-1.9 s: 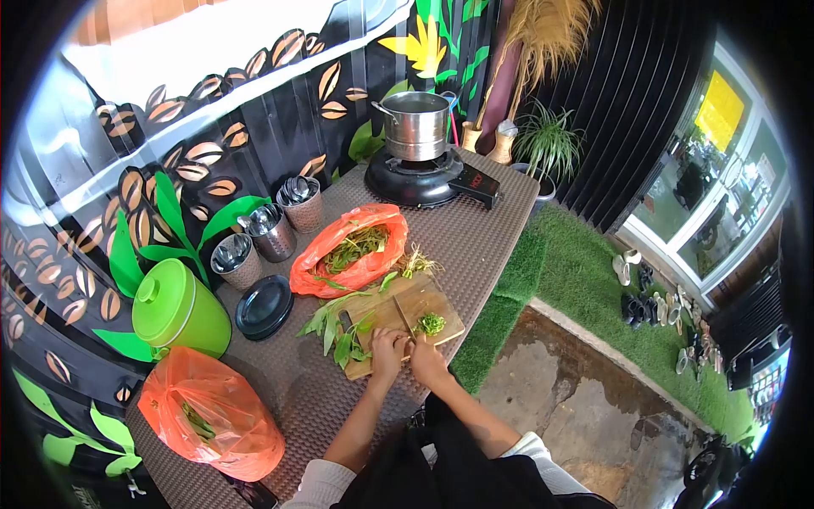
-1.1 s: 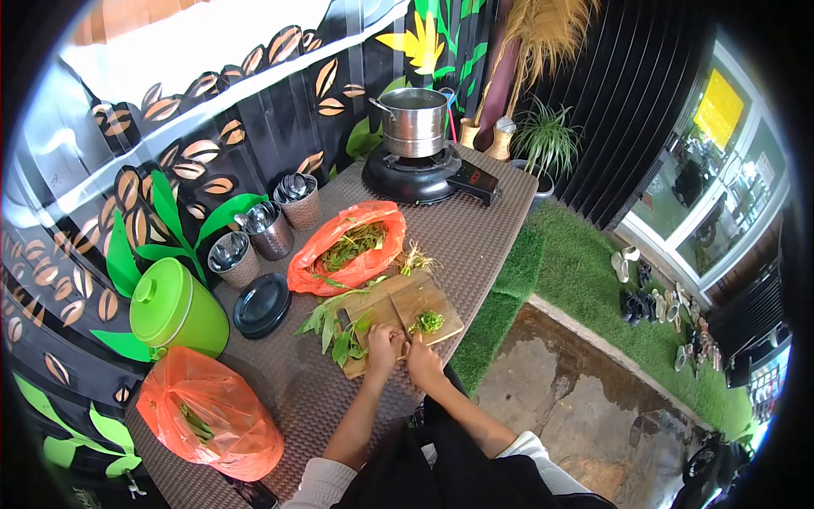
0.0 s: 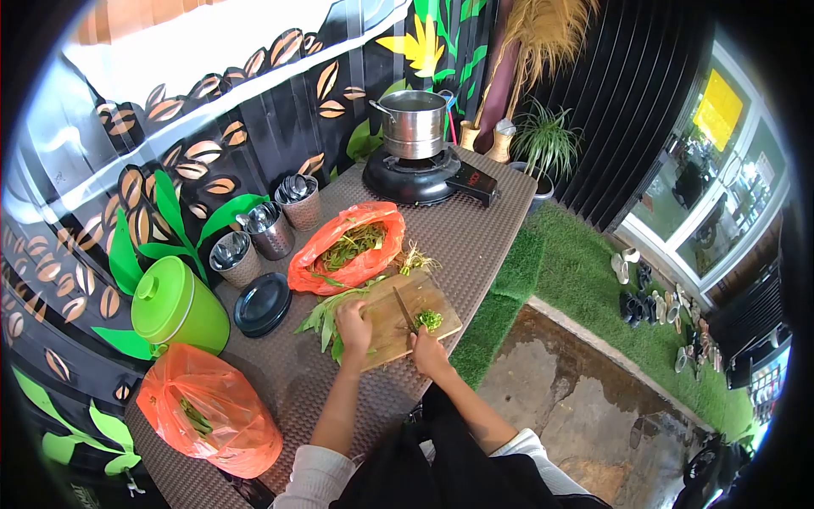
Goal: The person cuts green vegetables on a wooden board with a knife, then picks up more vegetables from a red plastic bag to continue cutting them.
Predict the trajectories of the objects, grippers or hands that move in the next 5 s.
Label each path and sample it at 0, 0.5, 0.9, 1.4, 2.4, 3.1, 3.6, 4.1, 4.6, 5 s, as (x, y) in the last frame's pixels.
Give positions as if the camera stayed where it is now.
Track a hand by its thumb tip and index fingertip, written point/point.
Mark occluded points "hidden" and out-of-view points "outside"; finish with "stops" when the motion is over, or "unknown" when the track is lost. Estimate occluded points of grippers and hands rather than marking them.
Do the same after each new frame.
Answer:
single green vegetable stalk: (348, 318) (357, 292) (379, 289) (387, 321) (392, 329) stops
left hand: (366, 307)/(367, 299) (361, 296)/(360, 288) (383, 298)/(379, 295) (399, 323)/(402, 317) (400, 328)/(398, 322) (399, 328)/(398, 324) (399, 328)/(397, 324) (399, 329)/(397, 324) (399, 329)/(398, 325) (399, 337)/(399, 329)

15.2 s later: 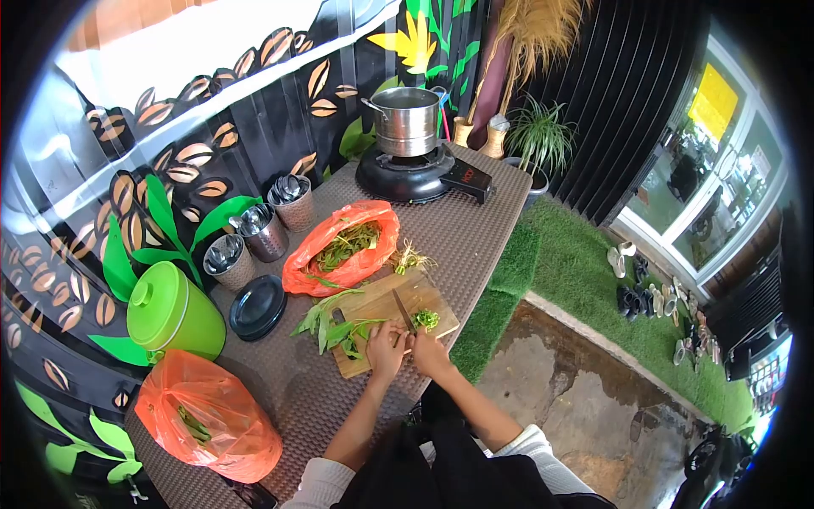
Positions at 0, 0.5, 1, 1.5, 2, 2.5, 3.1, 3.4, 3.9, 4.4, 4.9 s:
kitchen knife: (406, 316) (405, 322) (402, 321) (401, 317) (408, 318) (406, 317) (405, 320) (407, 316) (406, 315) (397, 314) (388, 315)
bunch of leafy green stalks: (350, 335) (350, 335) (350, 335) (350, 335) (350, 335) (350, 335) (350, 335) (346, 334) (371, 315) (385, 338) (400, 339)
left hand: (403, 331)/(399, 325) (405, 334)/(401, 330) (403, 334)/(399, 330) (402, 334)/(399, 331) (405, 330)/(402, 327) (405, 331)/(402, 328) (402, 331)/(400, 328) (382, 322)/(380, 316) (377, 301)/(374, 299) (369, 307)/(373, 304) (383, 316)/(392, 310)
right hand: (410, 335)/(421, 334) (407, 342)/(419, 340) (405, 343)/(417, 340) (406, 337)/(418, 335) (411, 339)/(422, 338) (409, 336)/(420, 334) (408, 340)/(420, 339) (412, 337)/(423, 336) (412, 338)/(424, 338) (418, 332)/(418, 331) (409, 337)/(408, 321)

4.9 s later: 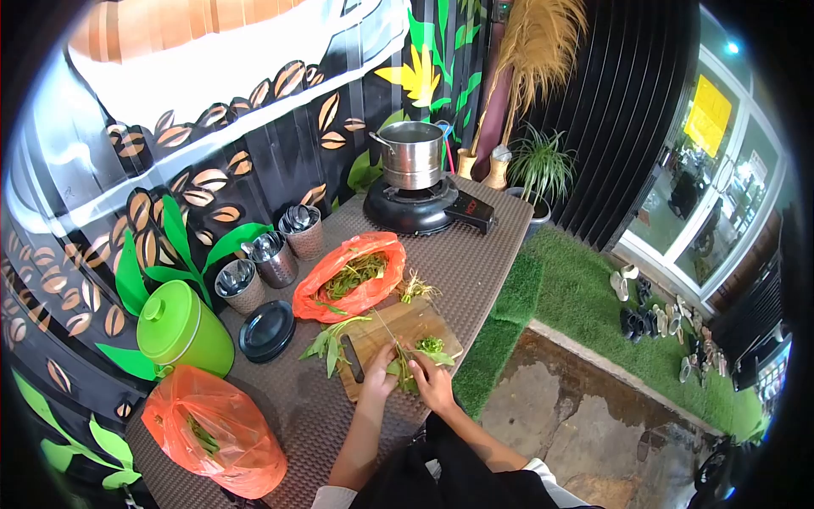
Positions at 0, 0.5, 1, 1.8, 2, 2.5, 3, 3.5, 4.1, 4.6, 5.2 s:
kitchen knife: (394, 340) (398, 336) (385, 336) (361, 337) (363, 336) (359, 336) (370, 325) (402, 316) (397, 335) (409, 328) (401, 333)
bunch of leafy green stalks: (406, 363) (415, 363) (402, 367) (386, 360) (389, 360) (385, 361) (388, 362) (395, 362) (387, 374) (408, 370) (405, 376)
left hand: (389, 341)/(399, 336) (400, 341)/(407, 334) (386, 339)/(392, 334) (359, 341)/(366, 336) (359, 341)/(370, 336) (358, 344)/(370, 340) (369, 334)/(375, 332) (384, 333)/(380, 332) (394, 338)/(393, 335) (402, 331)/(414, 329) (397, 341)/(406, 342)
right hand: (415, 360)/(414, 345) (417, 360)/(416, 341) (405, 357)/(408, 342) (374, 354)/(381, 345) (377, 352)/(380, 344) (377, 351)/(383, 344) (391, 338)/(386, 347) (418, 332)/(411, 341) (422, 353)/(414, 352) (425, 347)/(419, 332) (418, 355)/(412, 348)

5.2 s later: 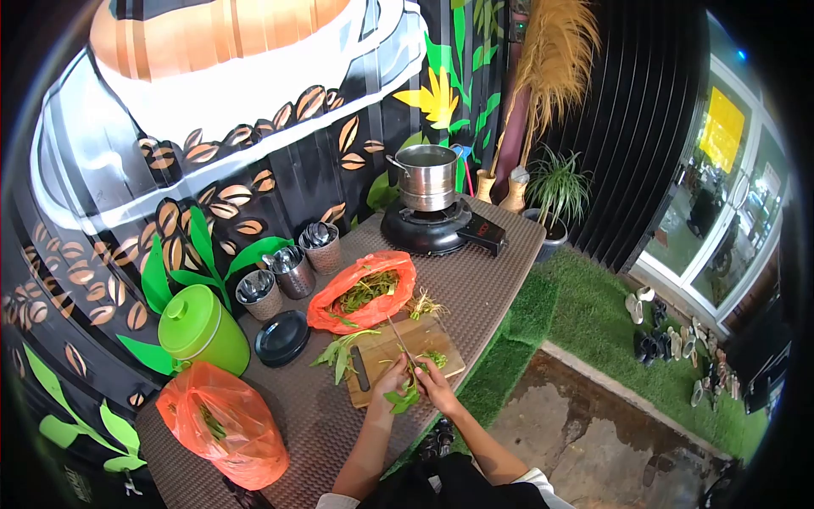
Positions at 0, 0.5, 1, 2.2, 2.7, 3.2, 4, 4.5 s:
kitchen knife: (403, 346) (385, 338) (409, 327) (420, 339) (426, 339) (415, 341) (411, 336) (383, 330)
bunch of leafy green stalks: (406, 387) (387, 379) (396, 362) (410, 357) (417, 356) (426, 365) (418, 360) (397, 353)
left hand: (400, 354)/(409, 355) (368, 357)/(376, 355) (376, 350)/(374, 350) (396, 341)/(396, 335) (408, 353)/(411, 347) (415, 348)/(421, 343) (410, 344)/(408, 342) (380, 338)/(377, 336)
right hand: (417, 367)/(413, 361) (397, 350)/(392, 359) (424, 342)/(414, 344) (430, 357)/(424, 349) (434, 359)/(428, 348) (428, 359)/(427, 344) (419, 352)/(417, 343) (402, 345)/(398, 357)

